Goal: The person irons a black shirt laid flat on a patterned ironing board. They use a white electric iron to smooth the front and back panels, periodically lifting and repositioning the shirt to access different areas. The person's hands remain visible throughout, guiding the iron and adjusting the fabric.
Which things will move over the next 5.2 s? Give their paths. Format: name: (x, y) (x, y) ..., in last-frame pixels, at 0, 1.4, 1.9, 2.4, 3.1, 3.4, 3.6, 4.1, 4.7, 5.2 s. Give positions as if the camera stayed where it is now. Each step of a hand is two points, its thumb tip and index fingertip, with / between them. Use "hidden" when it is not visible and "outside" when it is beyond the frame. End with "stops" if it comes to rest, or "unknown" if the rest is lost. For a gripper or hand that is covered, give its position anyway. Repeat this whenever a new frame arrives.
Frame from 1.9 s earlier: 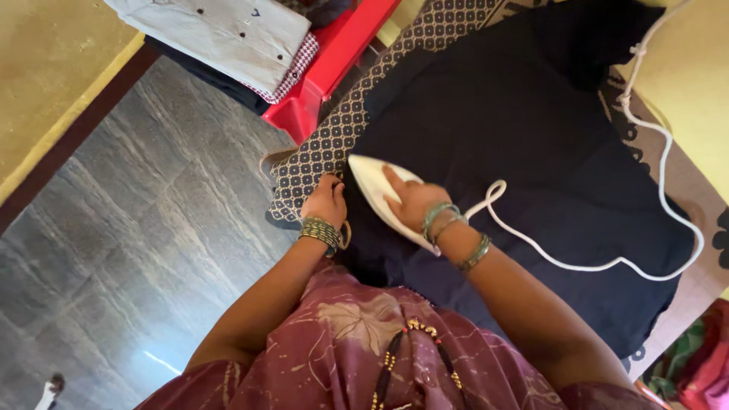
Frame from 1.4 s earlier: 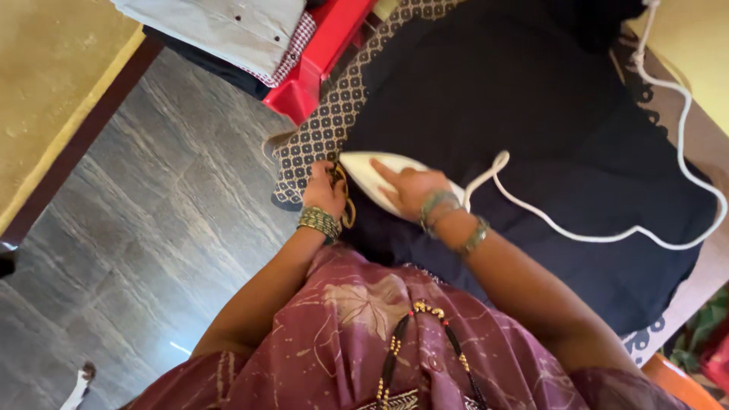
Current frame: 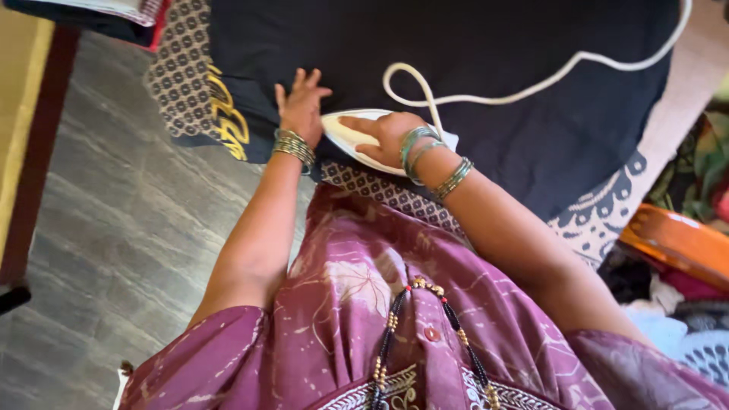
white electric iron: (385, 141) (538, 192) (597, 206) (598, 182) (653, 155) (656, 143) (602, 141) (646, 71) (616, 61) (594, 7)
left hand: (317, 104)/(329, 93) (360, 146)/(349, 85) (371, 149)/(359, 86) (426, 59)/(418, 22) (433, 29)/(415, 13) (438, 19)/outside (435, 26)/outside (433, 22)/outside (439, 19)/outside (439, 16)/outside
right hand: (364, 153)/(345, 123) (547, 169)/(570, 148) (617, 185)/(646, 170) (615, 164)/(644, 149) (678, 135)/(707, 122) (673, 123)/(708, 104) (608, 133)/(634, 105) (660, 41)/(690, 9) (615, 46)/(630, 9) outside

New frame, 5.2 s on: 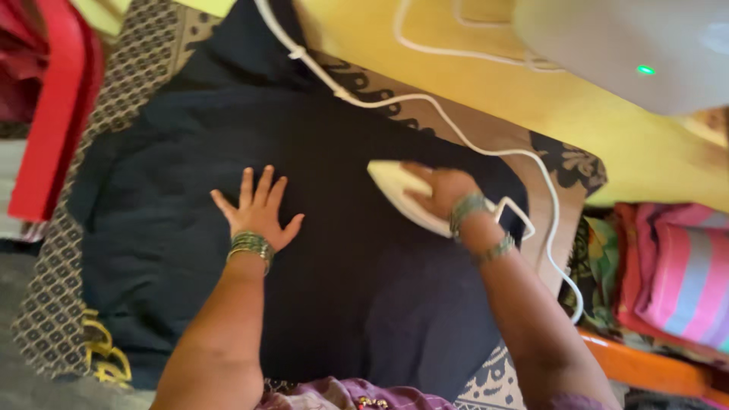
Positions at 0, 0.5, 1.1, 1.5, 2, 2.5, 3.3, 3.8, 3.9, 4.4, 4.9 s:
white electric iron: (419, 197) (361, 174) (285, 117) (244, 102) (194, 109) (175, 125) (164, 124) (157, 176) (156, 187) (138, 221) (116, 242)
left hand: (299, 216)/(281, 176) (299, 219)/(278, 179) (296, 214)/(280, 182) (293, 213)/(282, 180) (289, 213)/(280, 180) (286, 214)/(279, 183) (281, 222)/(283, 199) (80, 254)/(58, 235) (68, 244)/(44, 223) (71, 241)/(50, 228) (68, 245)/(50, 233)
right hand: (407, 189)/(406, 158) (347, 167)/(338, 138) (272, 107)/(265, 77) (223, 86)/(218, 53) (171, 101)/(160, 70) (152, 112)/(137, 81) (130, 110)/(123, 75) (120, 155)/(122, 118) (121, 163)/(130, 124) (114, 182)/(136, 144) (89, 211)/(115, 168)

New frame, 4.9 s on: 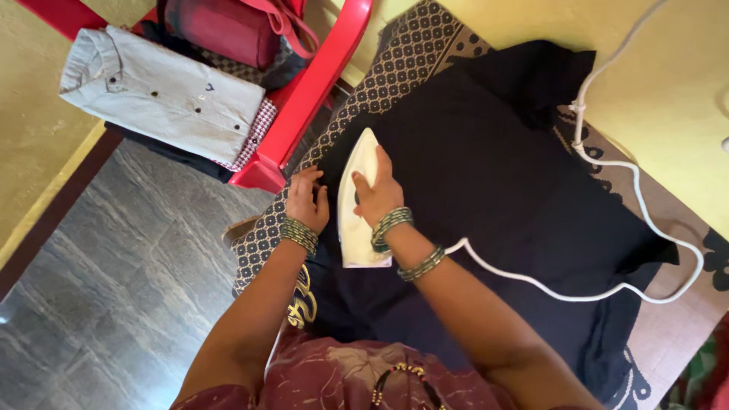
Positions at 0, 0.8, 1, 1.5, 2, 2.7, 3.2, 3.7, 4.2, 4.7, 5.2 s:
white electric iron: (364, 202) (364, 204) (362, 248) (368, 262) (394, 288) (462, 350) (535, 366) outside outside outside (708, 388)
left hand: (323, 187)/(319, 173) (317, 189)/(317, 172) (309, 204)/(310, 190) (316, 247)/(306, 225) (331, 238)/(333, 222) (397, 274)/(394, 236) (400, 281)/(395, 237) (421, 280)/(420, 252) (513, 269)/(520, 249) (531, 264)/(529, 247) (534, 263)/(537, 237)
right hand: (361, 170)/(387, 142) (355, 180)/(376, 152) (350, 223)/(365, 189) (352, 251)/(349, 216) (369, 287)/(359, 256) (442, 351)/(432, 319) (541, 349)/(557, 325) (639, 401)/(664, 393) outside/(707, 408) (688, 408)/(712, 401) (726, 369)/outside

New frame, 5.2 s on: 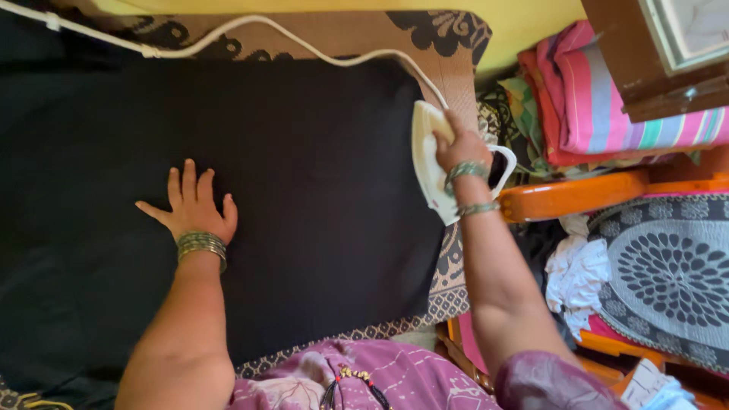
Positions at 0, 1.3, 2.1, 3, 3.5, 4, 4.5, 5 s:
white electric iron: (439, 162) (421, 95) (445, 147) (456, 246) (454, 255) (460, 231) (461, 245) (430, 277)
right hand: (434, 136)/(446, 113) (412, 67)/(424, 41) (441, 121)/(454, 98) (460, 222)/(476, 205) (459, 230)/(477, 211) (467, 209)/(486, 192) (469, 222)/(487, 209) (430, 258)/(443, 236)

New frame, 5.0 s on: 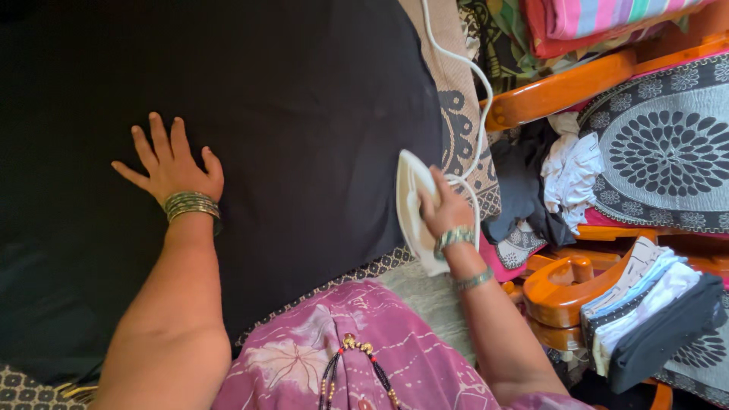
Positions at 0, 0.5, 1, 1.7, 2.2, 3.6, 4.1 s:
white electric iron: (424, 212) (389, 227) (357, 148) (318, 88) (347, 21) outside (79, 15)
left hand: (206, 152)/(176, 120) (199, 152)/(169, 118) (200, 152)/(173, 120) (201, 150)/(175, 117) (207, 149)/(178, 114) (209, 138)/(182, 107) (207, 134)/(184, 107)
right hand: (421, 192)/(434, 167) (373, 237)/(364, 210) (352, 146)/(352, 115) (308, 79)/(304, 43) (326, 3)/outside outside (43, 0)/outside

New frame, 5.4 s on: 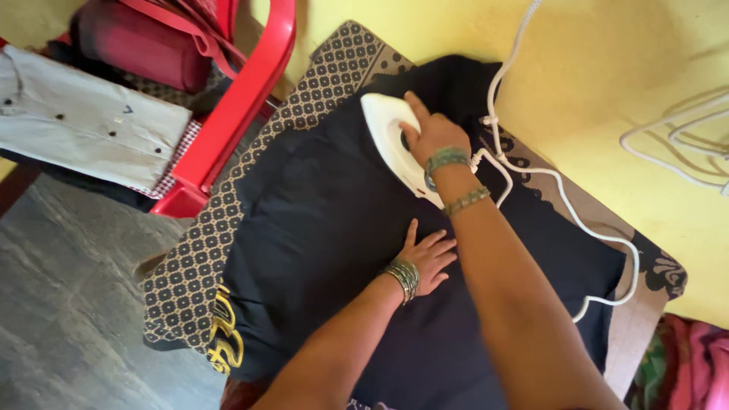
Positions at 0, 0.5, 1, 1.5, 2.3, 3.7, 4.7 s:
white electric iron: (403, 146) (368, 147) (336, 172) (309, 185) (274, 249) (295, 303) outside
left hand: (443, 274)/(449, 255) (251, 243)/(251, 220) (235, 241)/(244, 225) (232, 246)/(244, 227) (237, 252)/(232, 228) (258, 300)/(252, 273) (258, 296)/(265, 290)
right hand: (401, 125)/(408, 93) (362, 125)/(372, 93) (329, 140)/(353, 115) (310, 146)/(338, 129) (275, 222)/(306, 195) (288, 300)/(298, 256) outside/(390, 396)

